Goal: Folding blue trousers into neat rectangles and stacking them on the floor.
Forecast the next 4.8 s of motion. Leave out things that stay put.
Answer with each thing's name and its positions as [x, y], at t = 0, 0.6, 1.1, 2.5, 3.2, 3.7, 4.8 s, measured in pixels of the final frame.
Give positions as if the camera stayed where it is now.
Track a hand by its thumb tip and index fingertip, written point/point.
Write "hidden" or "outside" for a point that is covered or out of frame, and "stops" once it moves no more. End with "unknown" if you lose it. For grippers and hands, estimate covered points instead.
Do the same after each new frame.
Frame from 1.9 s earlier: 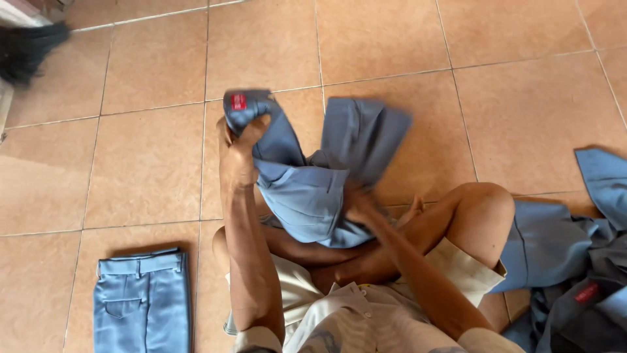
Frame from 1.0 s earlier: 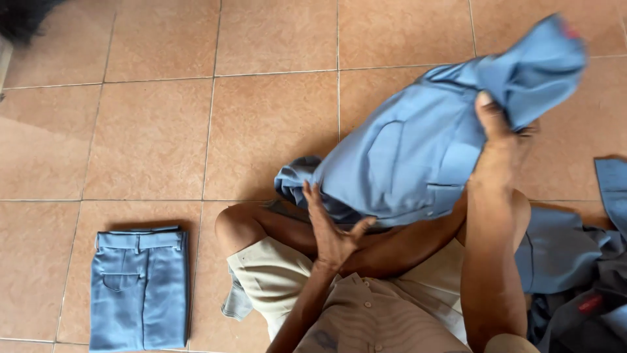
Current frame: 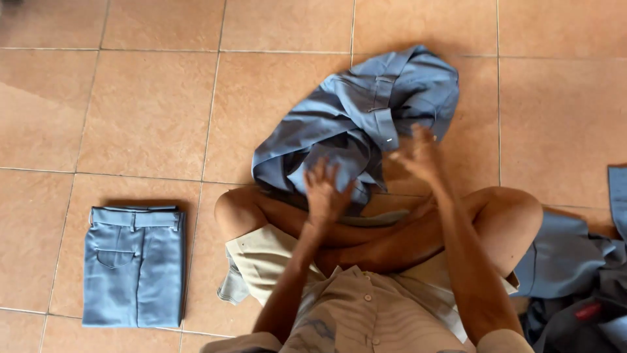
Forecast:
blue trousers: [353, 123] [339, 125] [342, 140] [331, 163] [318, 169] [332, 156] [340, 179]
left hand: [355, 185]/[333, 162] [271, 170]/[279, 166] [260, 182]/[267, 171] [385, 228]/[376, 189] [302, 153]/[293, 157] [286, 123]/[275, 129] [403, 245]/[409, 213]
right hand: [396, 152]/[421, 125] [399, 164]/[407, 132] [421, 156]/[428, 161] [391, 224]/[383, 211] [380, 248]/[386, 197] [380, 225]/[373, 204] [413, 238]/[411, 230]

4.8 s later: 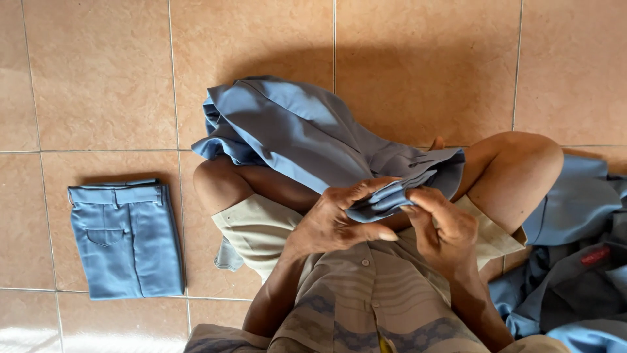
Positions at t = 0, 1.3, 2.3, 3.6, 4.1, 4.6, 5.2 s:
blue trousers: [318, 142] [416, 40] [375, 47] [295, 77] [293, 77] [283, 78] [276, 73]
left hand: [392, 216]/[398, 179] [204, 87]/[196, 91] [258, 25]/[237, 43] [261, 123]/[241, 102] [241, 118]/[220, 101] [260, 119]/[261, 95] [307, 123]/[294, 99]
right hand: [406, 204]/[405, 195] [452, 107]/[468, 114] [343, 92]/[344, 84] [405, 80]/[393, 51] [452, 76]/[474, 65] [425, 68]/[438, 27] [417, 21]/[413, 18]

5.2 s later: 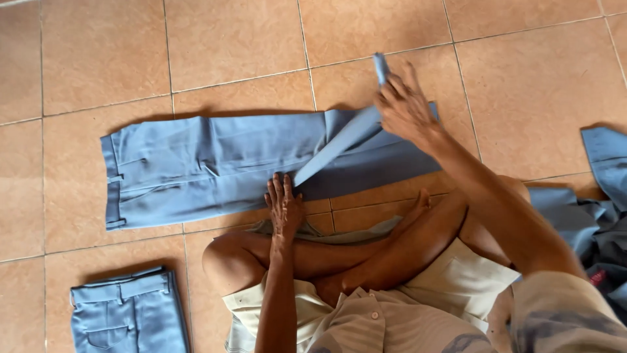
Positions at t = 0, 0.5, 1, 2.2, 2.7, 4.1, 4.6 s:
blue trousers: [269, 157] [280, 154] [283, 158] [289, 162] [292, 163] [307, 152] [320, 155]
left hand: [301, 195]/[286, 175] [303, 192]/[291, 176] [299, 197]/[299, 191] [306, 199]/[291, 180] [304, 190]/[286, 177] [305, 176]/[268, 169] [308, 183]/[273, 176]
right hand: [385, 104]/[382, 102] [435, 138]/[447, 139] [445, 146]/[454, 139] [444, 145]/[456, 129] [320, 127]/[318, 121] [452, 128]/[476, 116] [476, 144]/[483, 143]

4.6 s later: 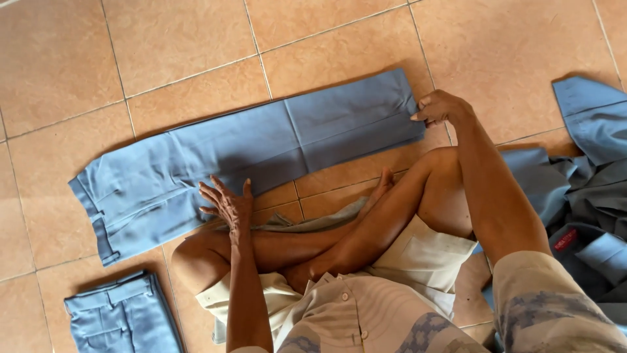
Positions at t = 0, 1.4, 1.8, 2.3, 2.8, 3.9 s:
left hand: [249, 181]/[213, 178] [248, 136]/[244, 124] [282, 110]/[287, 113] [304, 115]/[287, 102] [322, 132]/[302, 114] [318, 180]/[311, 166]
right hand: [415, 120]/[423, 119] [424, 117]/[432, 118] [425, 120]/[432, 118] [427, 111]/[435, 106] [400, 125]/[396, 111] [424, 120]/[429, 120]

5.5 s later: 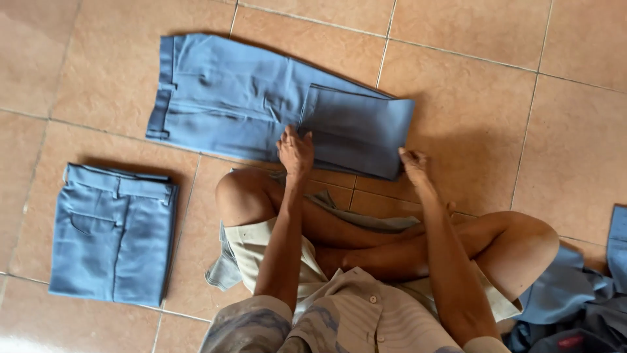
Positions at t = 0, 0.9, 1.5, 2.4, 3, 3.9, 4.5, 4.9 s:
blue trousers: [289, 110] [299, 111] [298, 111] [321, 113] [335, 114] [350, 123] [367, 122] [429, 138]
left hand: [313, 135]/[295, 128] [315, 144]/[308, 138] [312, 140]/[307, 137] [333, 141]/[325, 134] [313, 138]/[297, 123] [251, 141]/[241, 151] [289, 111]/[290, 103] [442, 177]/[442, 166]
right hand: [404, 147]/[408, 152] [412, 145]/[441, 128] [420, 157]/[421, 164] [388, 162]/[415, 145] [394, 149]/[413, 130] [374, 140]/[396, 121] [407, 135]/[383, 123] [498, 147]/[481, 157]

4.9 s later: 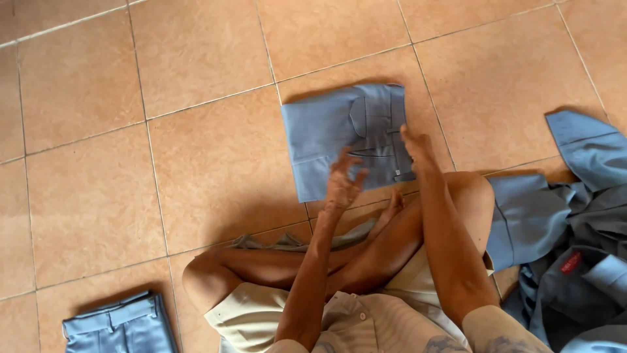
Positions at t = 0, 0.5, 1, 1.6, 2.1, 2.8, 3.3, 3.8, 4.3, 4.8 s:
blue trousers: [348, 140] [341, 148] [306, 166] [309, 157] [303, 156] [302, 154] [276, 159] [276, 156] [271, 162] [278, 164]
left hand: [362, 172]/[357, 163] [301, 182]/[292, 185] [356, 223]/[355, 226] [266, 218]/[262, 221] [270, 213]/[247, 218] [262, 194]/[248, 196] [247, 167]/[235, 159] [312, 216]/[298, 203] [271, 212]/[257, 208] [249, 205]/[246, 208]
right hand: [400, 119]/[402, 131] [385, 139]/[393, 136] [360, 160]/[374, 161] [356, 189]/[371, 178] [311, 112]/[311, 87] [351, 150]/[363, 143] [314, 196]/[322, 204] [345, 145]/[352, 145] [323, 175]/[351, 175] [318, 189]/[331, 188]

